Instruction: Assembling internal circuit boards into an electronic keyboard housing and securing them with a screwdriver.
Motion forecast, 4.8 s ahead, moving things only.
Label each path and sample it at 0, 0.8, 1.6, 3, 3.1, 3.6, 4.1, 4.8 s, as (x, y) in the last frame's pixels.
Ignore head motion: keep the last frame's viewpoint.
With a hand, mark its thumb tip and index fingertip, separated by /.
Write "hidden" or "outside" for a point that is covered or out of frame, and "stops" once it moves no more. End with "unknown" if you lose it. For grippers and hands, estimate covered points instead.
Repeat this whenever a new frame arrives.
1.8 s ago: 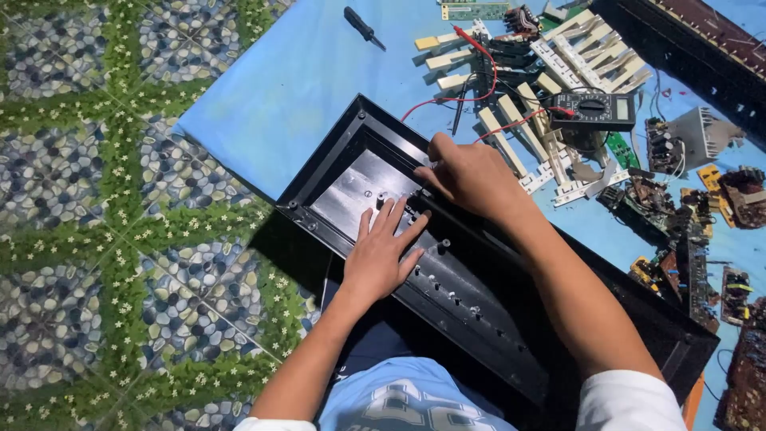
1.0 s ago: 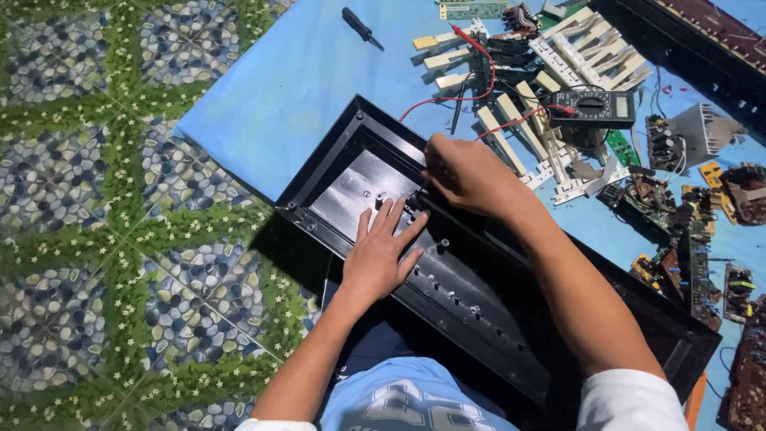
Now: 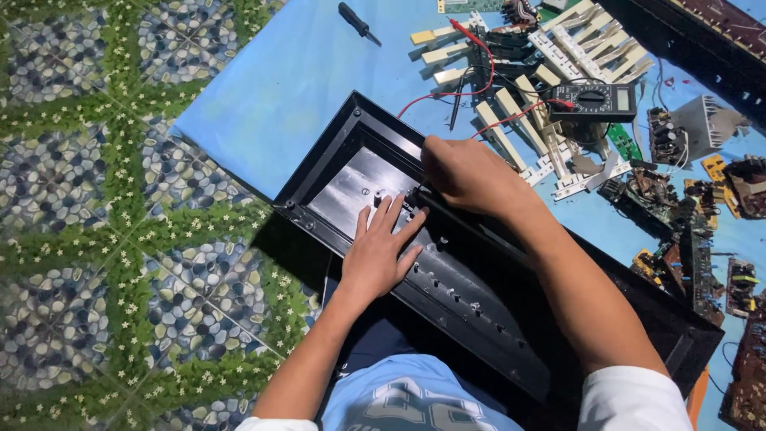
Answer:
small metal-shaft screwdriver with clear handle: (424, 175) (420, 177) (425, 163) (611, 227) (611, 228) (570, 220) (637, 213) (618, 220)
right hand: (435, 185)/(434, 162) (428, 177)/(429, 168) (417, 178)/(422, 148) (596, 242)/(608, 232) (595, 241)/(604, 237) (553, 232)/(552, 228) (631, 226)/(624, 220) (618, 227)/(617, 209)

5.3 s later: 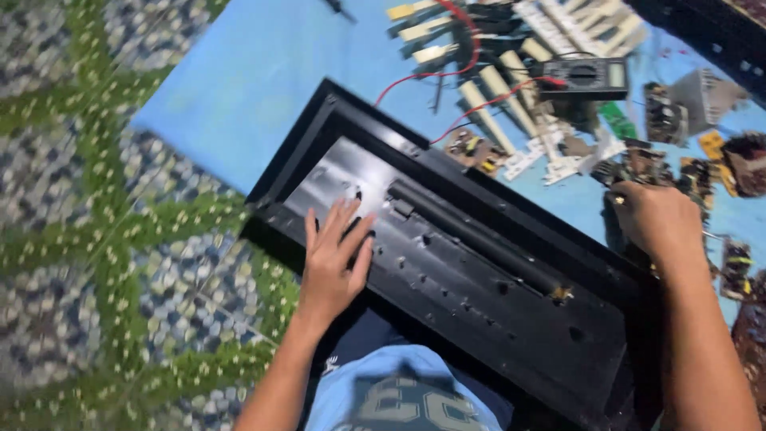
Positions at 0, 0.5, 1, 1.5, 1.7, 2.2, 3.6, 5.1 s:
small metal-shaft screwdriver with clear handle: (619, 200) (626, 182) (643, 166) (535, 153) (429, 179) (383, 178) (384, 178) (393, 188)
left hand: (370, 244)/(374, 218) (259, 198)/(219, 174) (245, 201)/(224, 178) (235, 206)/(220, 183) (235, 205)/(223, 182) (236, 203)/(228, 181) (243, 205)/(214, 184) (384, 229)/(371, 187)
right hand: (621, 209)/(620, 194) (622, 190)/(628, 180) (640, 175)/(651, 165) (513, 165)/(511, 141) (431, 194)/(407, 176) (387, 186)/(377, 179) (389, 185)/(386, 176) (402, 200)/(388, 183)

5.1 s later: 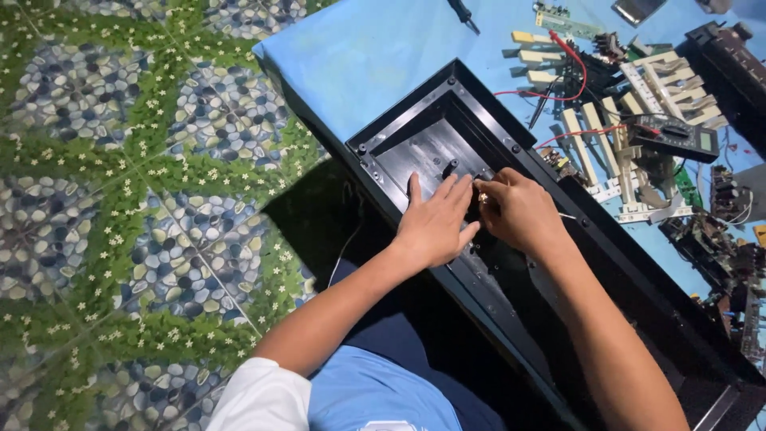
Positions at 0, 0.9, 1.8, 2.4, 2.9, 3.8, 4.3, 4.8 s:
small metal-shaft screwdriver with clear handle: (483, 196) (493, 196) (508, 171) (508, 167) stops
right hand: (489, 208)/(479, 191) (494, 208)/(483, 179) (512, 159)/(518, 134) (508, 158)/(514, 134) (513, 157)/(519, 134) (516, 158)/(525, 131) stops

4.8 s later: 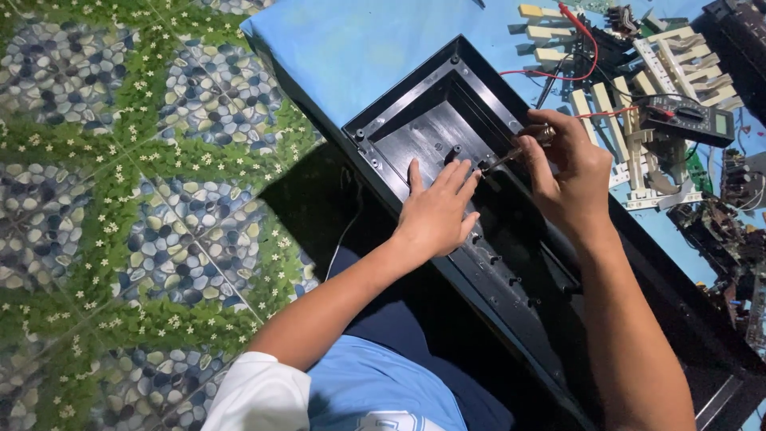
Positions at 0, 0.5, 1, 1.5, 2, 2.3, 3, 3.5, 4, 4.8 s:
right hand: (523, 137)/(532, 109) (524, 136)/(534, 108) (528, 135)/(537, 109) (531, 133)/(539, 111) (529, 131)/(544, 114) (533, 137)/(546, 119) (517, 136)/(541, 113) (519, 152)/(538, 130) (507, 145)/(534, 141) (509, 148)/(530, 141)

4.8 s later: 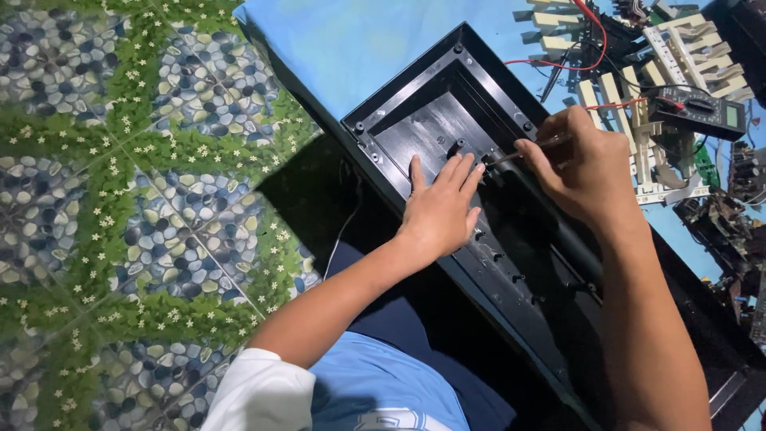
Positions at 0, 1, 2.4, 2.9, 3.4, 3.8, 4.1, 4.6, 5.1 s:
small metal-shaft screwdriver with clear handle: (529, 147) (530, 145) (530, 149) (527, 149) (521, 146) (519, 145) (515, 145) (513, 143) (520, 142)
left hand: (476, 209)/(475, 166) (475, 209)/(475, 165) (476, 210)/(476, 166) (476, 209)/(476, 165) (475, 210)/(474, 166) (476, 209)/(472, 166) (475, 209)/(471, 167) (475, 211)/(463, 174) (482, 211)/(463, 176)
right hand: (522, 145)/(546, 137) (522, 146)/(545, 132) (526, 151)/(549, 136) (528, 155)/(542, 134) (533, 152)/(537, 128) (528, 147)/(532, 128) stops

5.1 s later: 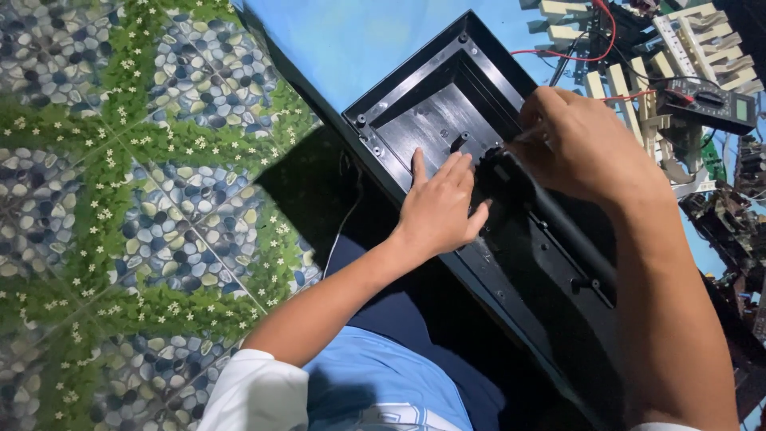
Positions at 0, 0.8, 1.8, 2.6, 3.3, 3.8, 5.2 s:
small metal-shaft screwdriver with clear handle: (524, 136) (516, 143) (494, 144) (489, 149) (483, 155) (490, 154) (677, 164)
left hand: (484, 206)/(465, 171) (479, 193)/(461, 204) (477, 197)/(468, 198) (473, 203)/(465, 205) (468, 203)/(465, 196) (465, 206)/(462, 195) (463, 209)/(464, 201)
right hand: (520, 150)/(535, 123) (520, 144)/(537, 130) (497, 141)/(509, 123) (490, 151)/(504, 128) (482, 155)/(491, 142) (491, 156)/(500, 148) (652, 169)/(666, 159)

